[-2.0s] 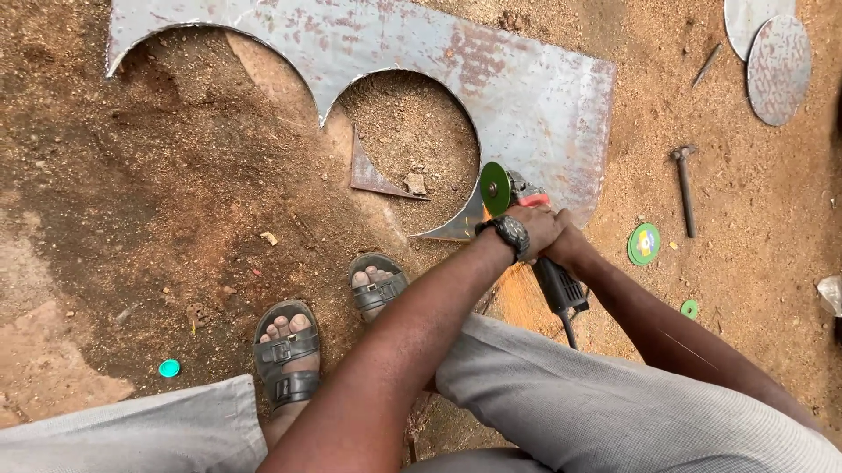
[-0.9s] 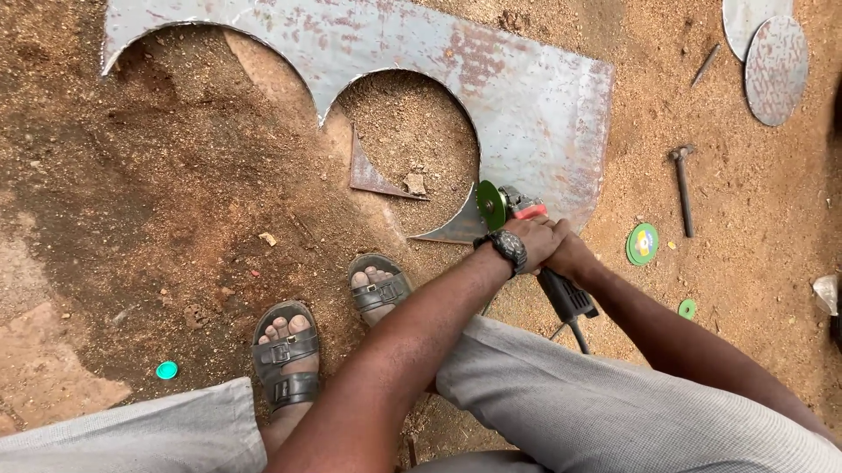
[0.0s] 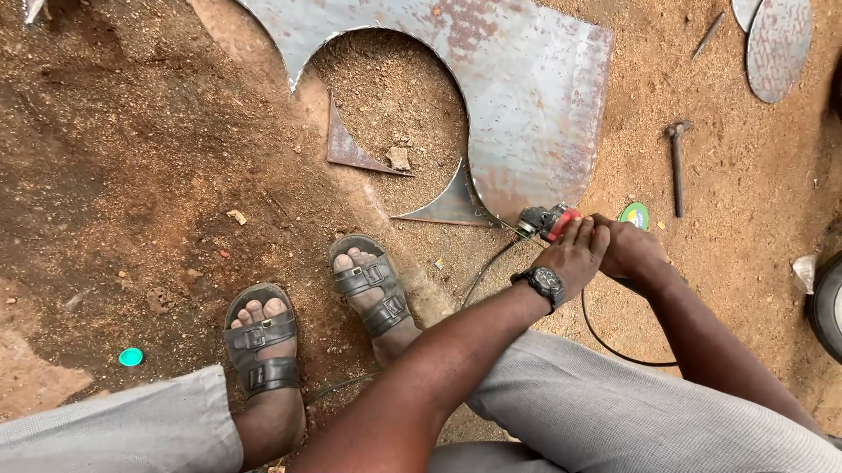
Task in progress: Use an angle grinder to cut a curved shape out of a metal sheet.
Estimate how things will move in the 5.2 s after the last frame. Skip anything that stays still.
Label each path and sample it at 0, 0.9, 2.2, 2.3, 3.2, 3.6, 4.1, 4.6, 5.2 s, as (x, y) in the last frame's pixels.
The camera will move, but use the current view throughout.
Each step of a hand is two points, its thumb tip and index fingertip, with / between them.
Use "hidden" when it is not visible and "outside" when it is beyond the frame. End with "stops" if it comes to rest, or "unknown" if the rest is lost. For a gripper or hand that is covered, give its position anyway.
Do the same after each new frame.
red angle grinder with green disc: (563, 223) (558, 227) (589, 230) (558, 224) (490, 216) (486, 178) (493, 210) (486, 220) (491, 221)
left hand: (592, 250)/(598, 225) (586, 279)/(592, 219) (535, 312)/(525, 245) (502, 290)/(506, 227) (441, 238)/(471, 187) (447, 238)/(459, 163) (450, 246)/(470, 185) (447, 236)/(476, 190) (462, 233)/(489, 191)
right hand: (583, 237)/(592, 226) (583, 245)/(594, 231) (565, 223)/(558, 225) (539, 210)/(531, 212) (488, 232)/(465, 226) (505, 313)/(510, 304) (530, 255)/(493, 242) (502, 215)/(479, 208) (506, 214)/(479, 206)

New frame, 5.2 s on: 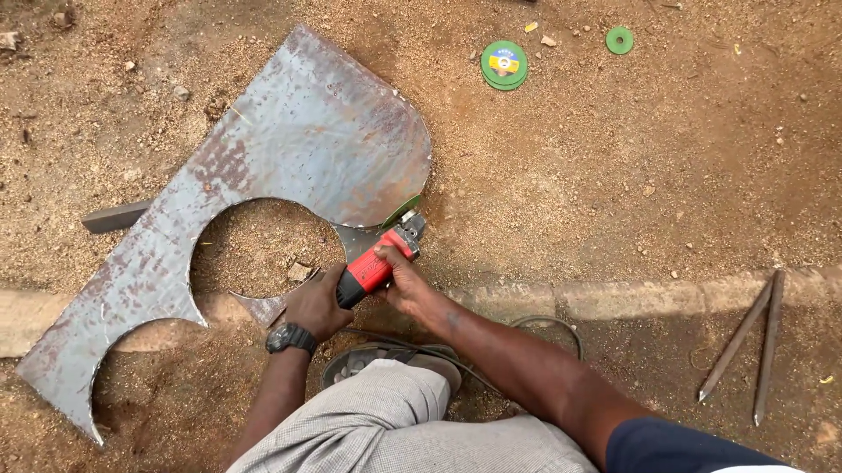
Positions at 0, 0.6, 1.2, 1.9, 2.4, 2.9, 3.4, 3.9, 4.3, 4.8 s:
red angle grinder with green disc: (375, 265) (377, 260) (374, 265) (385, 263) (402, 256) (404, 258) (400, 258) (360, 290) (372, 312) (390, 305)
left hand: (346, 315)/(340, 264) (351, 308)/(345, 259) (353, 316)/(343, 269) (363, 318)/(353, 267) (398, 315)/(373, 274) (398, 319)/(370, 271) (395, 319)/(366, 274) (374, 335)/(349, 287) (351, 370)/(336, 316) (360, 358)/(359, 309)
right hand: (378, 250)/(375, 250) (379, 245)/(380, 242) (376, 253)/(375, 248) (385, 249)/(381, 250) (399, 243)/(398, 240) (401, 246)/(400, 242) (398, 247)/(399, 244) (357, 280)/(358, 272) (374, 301)/(373, 295) (396, 290)/(392, 285)

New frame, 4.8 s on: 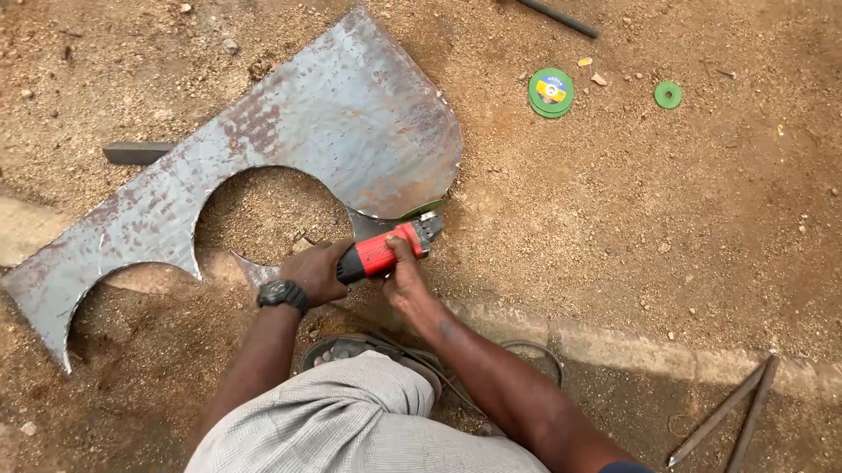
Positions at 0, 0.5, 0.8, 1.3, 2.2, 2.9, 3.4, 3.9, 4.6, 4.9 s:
red angle grinder with green disc: (383, 251) (317, 278) (238, 281) (383, 201) (549, 287) (541, 307) (527, 310) (654, 273) (756, 264) (761, 268)
curved triangular metal offcut: (366, 227) (366, 227) (366, 227) (366, 227) (371, 242) outside outside stops
left hand: (344, 290)/(353, 244) (269, 324)/(277, 269) (228, 350)/(199, 299) (351, 282)/(332, 265) (337, 282)/(328, 276) outside (73, 328)/(31, 284) unknown
right hand: (392, 239)/(388, 238) (320, 268)/(314, 267) (234, 273)/(240, 262) (370, 216)/(373, 202) (535, 307)/(540, 298) (526, 318)/(531, 305) (513, 323)/(518, 313) (633, 281)/(640, 272) (722, 272)/(763, 227) (722, 271)/(763, 236)

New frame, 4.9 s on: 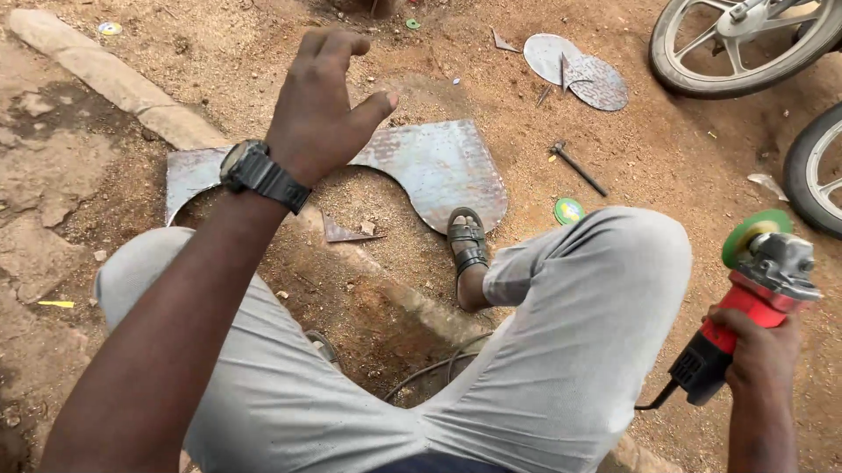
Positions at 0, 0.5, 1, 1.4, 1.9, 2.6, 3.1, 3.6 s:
red angle grinder with green disc: (743, 313) (677, 277) (650, 140) (585, 131) (556, 155) (549, 181) (553, 161) (522, 124)
left hand: (388, 98)/(360, 45) (502, 197)/(489, 174) (628, 208)/(614, 198) (614, 185)/(594, 184) (564, 150)/(571, 162) (548, 168)/(564, 183) (565, 168)/(570, 162) (534, 123)/(532, 116)
right hand: (719, 312)/(742, 293) (652, 285)/(661, 280) (653, 139)/(638, 134) (571, 139)/(583, 140) (556, 171)/(566, 166) (543, 199)/(563, 187) (500, 366)/(523, 358) (466, 344)/(473, 353)

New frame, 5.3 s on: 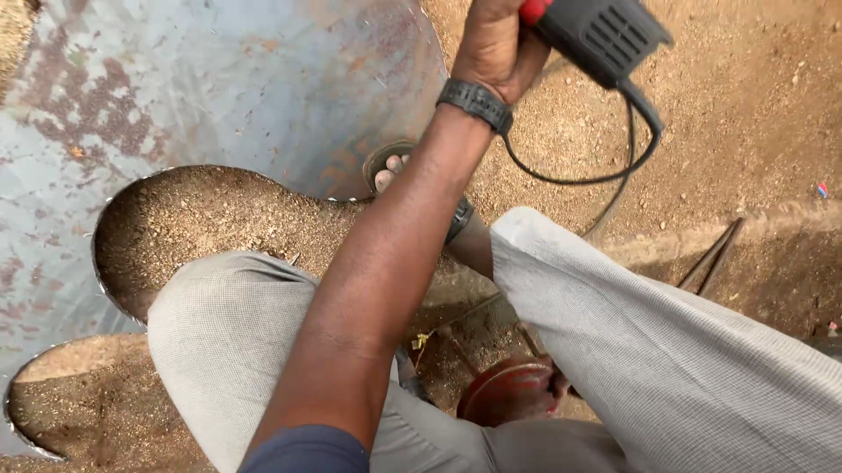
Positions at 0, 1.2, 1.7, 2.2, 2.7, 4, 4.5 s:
red angle grinder with green disc: (559, 13) (571, 99) outside outside outside outside outside
left hand: outside (615, 123)/(603, 105) outside outside/(586, 4) outside/(559, 27) outside/(554, 5) outside
right hand: (601, 413)/(603, 399) (565, 164)/(557, 135) outside (558, 29)/outside (536, 48)/outside (530, 38)/outside (544, 13)/outside

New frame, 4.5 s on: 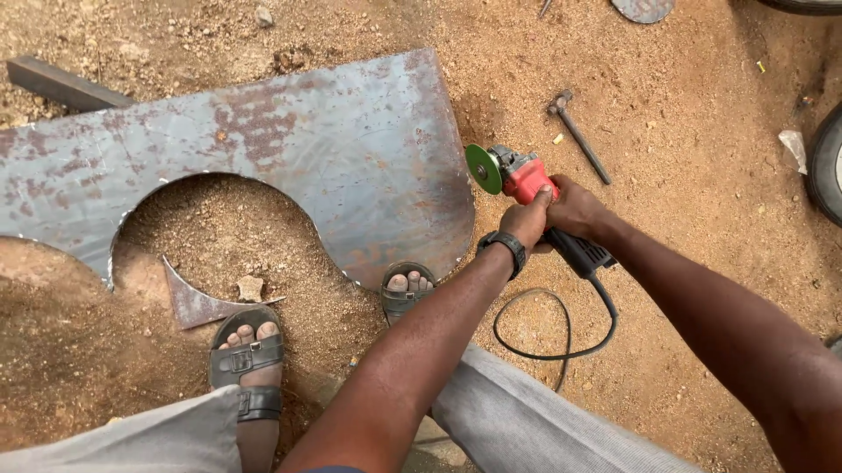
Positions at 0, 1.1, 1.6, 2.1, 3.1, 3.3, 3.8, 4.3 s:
red angle grinder with green disc: (531, 187) (534, 164) (534, 160) (534, 151) (531, 133) (530, 130) (527, 124) (523, 121)
left hand: (547, 185)/(546, 208) (552, 237)/(574, 169) (551, 233)/(571, 163) (559, 230)/(573, 155) (564, 206)/(570, 132) (567, 206)/(571, 128) (565, 199)/(567, 122) (570, 195)/(563, 115)
right hand: (531, 213)/(548, 187) (548, 215)/(563, 198) (548, 213)/(562, 191) (553, 204)/(567, 178) (553, 186)/(570, 156) (553, 182)/(570, 153) (552, 174)/(568, 140) (553, 167)/(570, 140)

